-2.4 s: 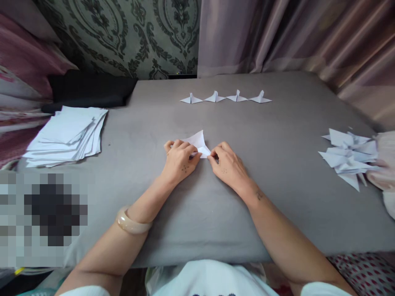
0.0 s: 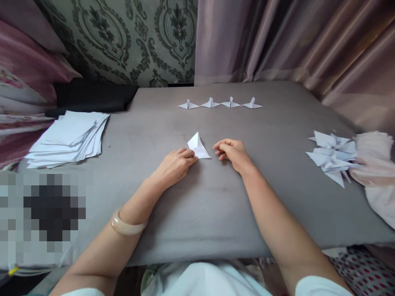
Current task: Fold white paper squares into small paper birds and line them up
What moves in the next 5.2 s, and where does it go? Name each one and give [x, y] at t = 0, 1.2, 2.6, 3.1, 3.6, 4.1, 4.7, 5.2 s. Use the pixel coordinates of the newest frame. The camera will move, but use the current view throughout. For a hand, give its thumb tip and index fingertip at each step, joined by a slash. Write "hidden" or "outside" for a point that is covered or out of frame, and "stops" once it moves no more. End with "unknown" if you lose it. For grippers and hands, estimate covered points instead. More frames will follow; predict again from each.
white origami paper being folded: [198, 147] [199, 150] [195, 146] [200, 144] [191, 143] [192, 144] [193, 148] [194, 161]
left hand: [190, 162]/[198, 161] [184, 155]/[186, 151] [188, 146]/[183, 137] [194, 151]/[189, 142] [185, 146]/[185, 142] [188, 147]/[188, 145] [189, 149]/[189, 150] [193, 155]/[190, 157]
right hand: [219, 148]/[214, 149] [220, 144]/[217, 143] [206, 143]/[206, 143] [209, 140]/[209, 141] [200, 145]/[198, 140] [198, 146]/[199, 143] [201, 147]/[197, 148] [195, 154]/[195, 154]

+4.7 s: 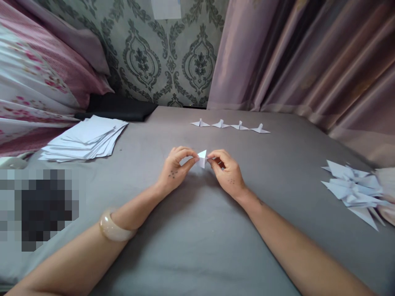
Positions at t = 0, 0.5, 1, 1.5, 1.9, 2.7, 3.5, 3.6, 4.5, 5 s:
white origami paper being folded: [203, 159] [202, 171] [201, 171] [203, 169] [202, 168] [205, 163] [204, 157] [204, 158] [202, 159] [203, 163]
left hand: [199, 159]/[198, 160] [203, 165]/[199, 167] [205, 163]/[198, 166] [206, 168]/[203, 163] [204, 166]/[201, 162] [202, 167]/[201, 159] [204, 160]/[203, 160] [204, 161]/[203, 161] [202, 161]/[202, 160] [205, 163]/[203, 163]
right hand: [211, 159]/[207, 160] [205, 165]/[204, 166] [205, 164]/[200, 166] [204, 164]/[204, 164] [203, 165]/[203, 166] [205, 166]/[204, 164] stops

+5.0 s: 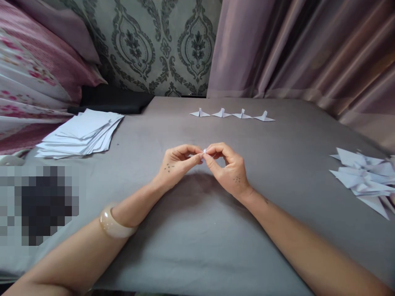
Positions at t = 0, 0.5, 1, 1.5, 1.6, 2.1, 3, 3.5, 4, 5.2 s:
white origami paper being folded: [204, 155] [204, 152] [203, 151] [203, 152] [203, 153] [203, 164] [208, 163] [201, 154] [197, 163] [202, 152]
left hand: [205, 156]/[203, 155] [205, 156]/[203, 155] [204, 154]/[202, 153] [205, 155]/[202, 154] [205, 155]/[202, 155] [207, 158]/[206, 150] [207, 160]/[204, 164] [203, 152]/[201, 156] [202, 150]/[198, 160] [209, 164]/[201, 165]
right hand: [206, 156]/[208, 156] [206, 155]/[208, 149] [206, 155]/[208, 155] [206, 156]/[205, 158] [205, 156]/[206, 159] [208, 155]/[210, 150] [211, 149]/[213, 157] [201, 157]/[202, 159] [200, 164]/[202, 168] [204, 153]/[206, 155]

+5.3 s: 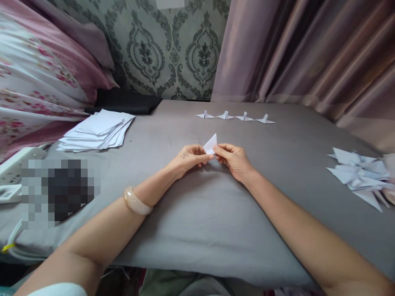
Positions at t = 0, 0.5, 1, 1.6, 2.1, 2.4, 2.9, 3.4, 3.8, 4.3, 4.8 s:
white origami paper being folded: [211, 146] [208, 153] [210, 160] [210, 159] [211, 157] [211, 157] [211, 157] [210, 157] [210, 157] [209, 158] [212, 144]
left hand: [215, 155]/[208, 156] [201, 152]/[206, 153] [201, 159]/[208, 158] [208, 159]/[208, 158] [206, 153]/[204, 157] [206, 154]/[204, 158] [206, 155]/[204, 156] [202, 157]/[206, 162] [198, 155]/[205, 161] [209, 156]/[203, 158] [211, 144]/[206, 141]
right hand: [213, 147]/[213, 149] [215, 152]/[210, 155] [219, 162]/[211, 158] [216, 162]/[212, 158] [214, 154]/[214, 158] [214, 154]/[216, 158] [214, 155]/[216, 158] [217, 158]/[210, 160] [222, 159]/[214, 160] [221, 161]/[212, 160] [209, 151]/[212, 149]

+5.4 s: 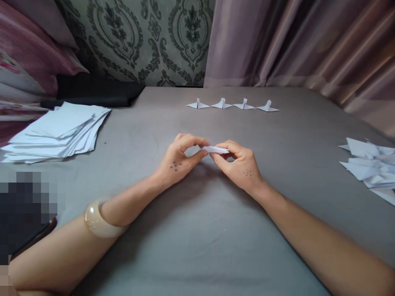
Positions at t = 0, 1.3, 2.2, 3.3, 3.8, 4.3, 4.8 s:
white origami paper being folded: [214, 150] [207, 162] [207, 161] [207, 163] [207, 162] [208, 160] [210, 160]
left hand: [207, 151]/[207, 147] [202, 161]/[202, 165] [202, 159]/[198, 164] [194, 163]/[210, 164] [186, 165]/[208, 169] [188, 159]/[197, 162] [206, 159]/[202, 161]
right hand: [212, 153]/[211, 153] [214, 162]/[212, 164] [212, 157]/[215, 161] [224, 164]/[208, 160] [225, 168]/[208, 164] [224, 162]/[213, 159] [222, 159]/[214, 157]

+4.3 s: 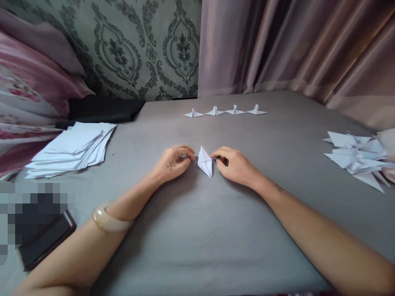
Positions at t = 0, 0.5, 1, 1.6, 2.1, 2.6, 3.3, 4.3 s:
white origami paper being folded: [205, 161] [207, 161] [206, 146] [205, 147] [207, 153] [207, 158] stops
left hand: [187, 161]/[196, 164] [203, 160]/[199, 163] [200, 156]/[201, 155] [201, 153]/[197, 149] [205, 155]/[204, 155] [207, 157]/[206, 153] [208, 160]/[205, 152] [207, 156]/[202, 149]
right hand: [220, 162]/[210, 160] [217, 159]/[210, 158] [213, 155]/[213, 151] [211, 154]/[209, 155] [210, 155]/[207, 155] [209, 157]/[208, 159] [209, 159]/[206, 158] [207, 157]/[210, 147]

